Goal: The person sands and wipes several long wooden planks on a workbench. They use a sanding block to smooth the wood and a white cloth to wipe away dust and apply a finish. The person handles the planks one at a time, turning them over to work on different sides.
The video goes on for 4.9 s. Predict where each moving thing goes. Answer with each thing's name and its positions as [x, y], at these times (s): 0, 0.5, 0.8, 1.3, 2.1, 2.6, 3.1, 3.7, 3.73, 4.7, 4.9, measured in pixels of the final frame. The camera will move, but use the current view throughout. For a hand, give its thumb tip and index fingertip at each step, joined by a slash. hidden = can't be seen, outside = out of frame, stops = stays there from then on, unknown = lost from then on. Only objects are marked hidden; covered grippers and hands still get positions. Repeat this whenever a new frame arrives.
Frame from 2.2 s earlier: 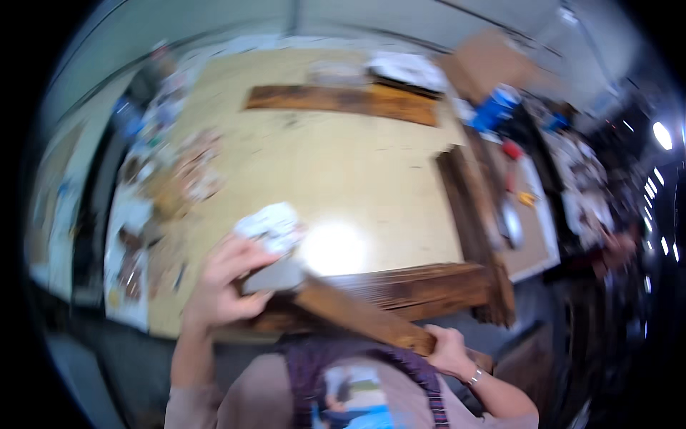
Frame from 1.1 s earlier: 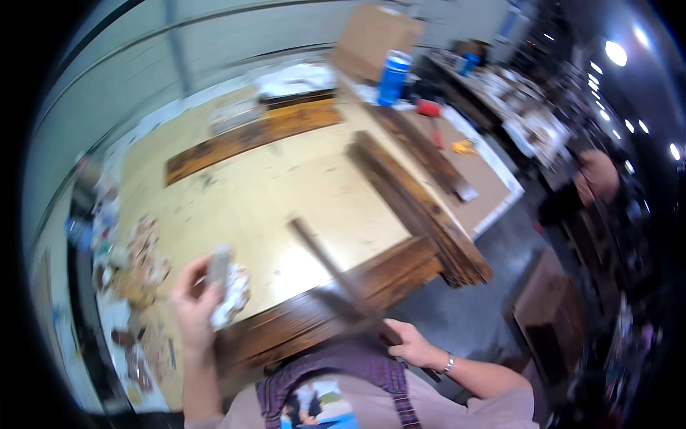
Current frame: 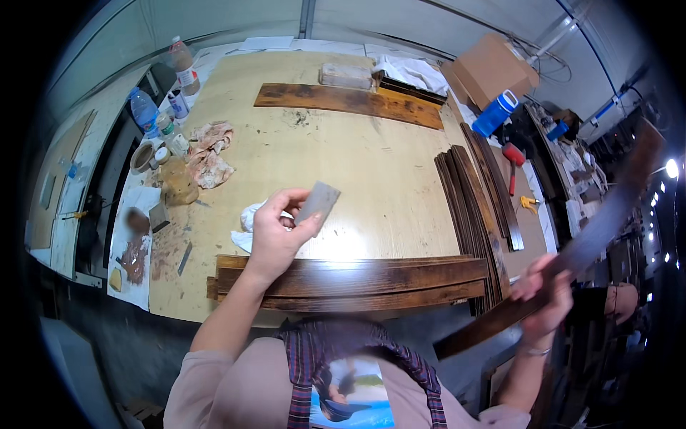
gray sanding block: [318, 206] [366, 280] [339, 238] [192, 234] [141, 278] stops
long dark-stained wooden plank: [573, 260] [506, 239] [487, 237] [473, 216] [441, 207] [453, 219] [453, 214] [513, 224] [516, 234] [532, 226] [524, 226]
white wiping cloth: [249, 227] [249, 227] [249, 227] [249, 227] [249, 227] [276, 190] [299, 212] [353, 238] [356, 244] [369, 274] [362, 263]
left hand: [319, 218]/[313, 199] [366, 292]/[368, 262] [342, 257]/[338, 226] [205, 243]/[190, 230] [255, 230]/[257, 199] [274, 200]/[276, 185] [298, 193]/[286, 175] [323, 201]/[332, 186] [332, 206]/[340, 190] [342, 238]/[349, 212] [338, 224]/[345, 210]
right hand: [570, 268]/[541, 269] [564, 217]/[548, 214] [545, 211]/[528, 208] [523, 196]/[511, 194] [497, 177]/[481, 176] [515, 200]/[497, 199] [511, 197]/[491, 194] [456, 211]/[440, 203] [462, 216]/[446, 209] [479, 224]/[461, 221] [466, 220]/[448, 218]

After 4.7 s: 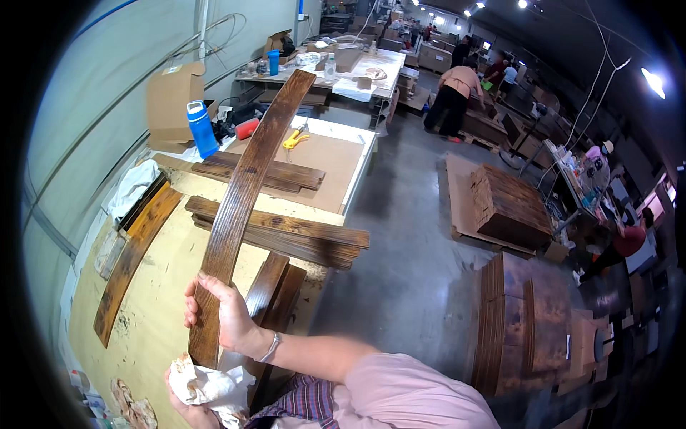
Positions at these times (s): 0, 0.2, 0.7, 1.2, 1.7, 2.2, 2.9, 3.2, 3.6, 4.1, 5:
long dark-stained wooden plank: [238, 204] [237, 211] [225, 213] [213, 220] [172, 255] [202, 380] [226, 387] [247, 387] [224, 362] [229, 370] [251, 383]
white wiping cloth: [211, 388] [203, 388] [203, 392] [211, 394] [185, 405] [169, 374] [208, 380] [152, 407] [113, 416] [141, 408] [169, 391]
left hand: [189, 381]/[175, 362] [180, 376]/[174, 362] [199, 387]/[177, 364] [193, 375]/[186, 367] [154, 399]/[147, 391] [189, 374]/[179, 358] [221, 383]/[220, 372] [152, 404]/[147, 397] [108, 411]/[100, 409] [138, 396]/[128, 389] [187, 397]/[160, 382]
right hand: [201, 275]/[192, 293] [195, 284]/[187, 301] [193, 281]/[187, 295] [188, 292]/[184, 305] [178, 299]/[182, 318] [210, 364]/[245, 381] [231, 365]/[263, 395] [265, 356]/[299, 384] [278, 337]/[309, 362] [274, 345]/[303, 361] [298, 373]/[310, 371]

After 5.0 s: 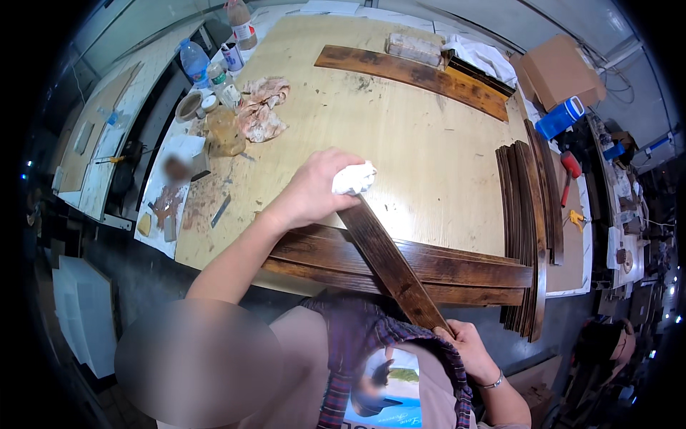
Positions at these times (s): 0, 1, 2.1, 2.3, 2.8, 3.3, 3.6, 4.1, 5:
long dark-stained wooden plank: [394, 273] [400, 273] [385, 208] [374, 227] [413, 217] [427, 225] [410, 249] [406, 245] [432, 255]
white wiping cloth: [353, 178] [355, 179] [198, 150] [175, 171] [242, 209] [304, 248] [295, 256] [264, 236] [429, 218]
left hand: [357, 206]/[360, 165] [359, 198]/[376, 170] [179, 129]/[182, 115] [154, 154]/[157, 138] [246, 219]/[243, 196] [314, 271]/[344, 252] [304, 274]/[328, 256] [272, 248]/[272, 216] [429, 238]/[448, 207]
right hand: [434, 330]/[430, 334] [434, 328]/[431, 334] [478, 299]/[495, 273] [468, 294]/[491, 266] [463, 251]/[481, 222] [450, 254]/[473, 230] [426, 272]/[449, 245] [430, 253]/[438, 235] [403, 297]/[427, 242]

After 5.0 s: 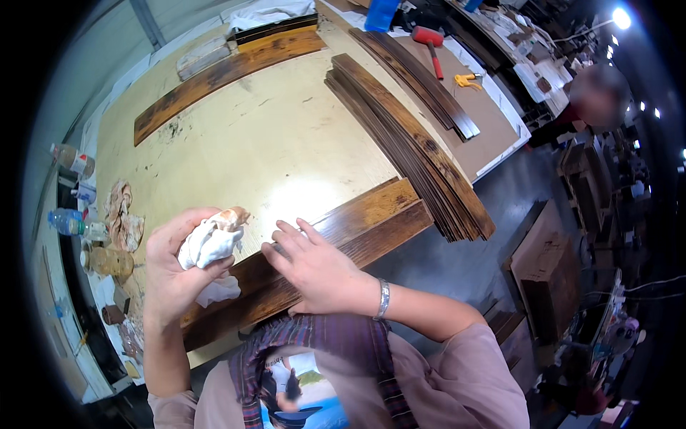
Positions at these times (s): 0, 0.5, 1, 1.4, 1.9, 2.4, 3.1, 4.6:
white wiping cloth: [212, 247] [374, 228] [380, 212] [372, 210] [345, 217] [355, 210] [354, 210] [173, 244]
left hand: [229, 262]/[224, 219] [376, 252]/[413, 243] [396, 238]/[422, 240] [408, 238]/[423, 238] [387, 245]/[417, 238] [387, 238]/[421, 231] [396, 242]/[421, 232] [154, 329]/[150, 326]
right hand: [294, 302]/[266, 244] [283, 296]/[265, 270] [264, 281]/[244, 258] [255, 276]/[240, 257] [260, 264]/[247, 250] [257, 268]/[248, 256] [249, 264]/[246, 256] [318, 290]/[273, 236]

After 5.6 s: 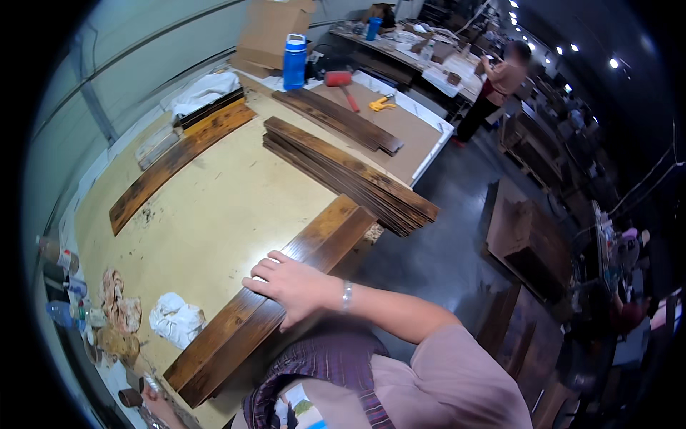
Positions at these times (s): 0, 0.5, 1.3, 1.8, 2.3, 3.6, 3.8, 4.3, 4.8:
white wiping cloth: [177, 320] [177, 320] [177, 320] [177, 320] [177, 320] [177, 320] [177, 320] [177, 320] [147, 322]
thin metal scraper blade: [151, 384] [315, 249] [381, 218] hidden hidden [147, 350] [161, 381] hidden hidden
left hand: [158, 390]/[151, 386] [293, 253]/[296, 245] [357, 219]/[361, 218] [358, 233]/[362, 229] [338, 236]/[339, 232] [150, 360]/[152, 355] [161, 383]/[163, 380] [170, 366]/[171, 365] [139, 330]/[141, 334]
right hand: [288, 324]/[250, 282] [283, 325]/[251, 291] [276, 322]/[247, 295] [272, 322]/[249, 302] [279, 330]/[246, 293] [293, 319]/[252, 275] [300, 315]/[255, 272] [304, 315]/[262, 268] [281, 321]/[236, 277]

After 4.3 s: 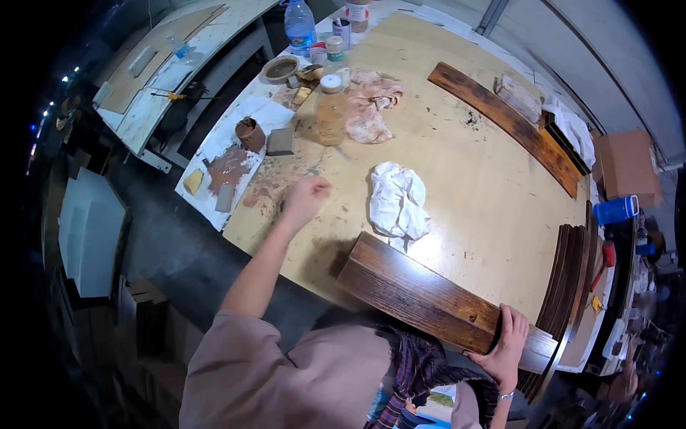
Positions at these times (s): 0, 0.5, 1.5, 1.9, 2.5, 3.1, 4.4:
white wiping cloth: [399, 204] [399, 174] [363, 195] [374, 186] [346, 186] [365, 183] [323, 219]
white-capped bottle of amber liquid: [331, 110] [331, 110] [331, 110] [331, 110] [334, 116] [435, 129] [371, 138]
left hand: [327, 191]/[327, 190] [390, 167]/[385, 171] [357, 143]/[360, 154] [369, 185]/[371, 166] [324, 162]/[331, 158] [355, 165]/[363, 144] [299, 212]/[312, 181]
right hand: [466, 352]/[504, 306] [472, 348]/[502, 295] [382, 172]/[379, 165] [384, 136]/[377, 148] [325, 113]/[336, 105] [388, 155]/[391, 148] [398, 163]/[419, 137]

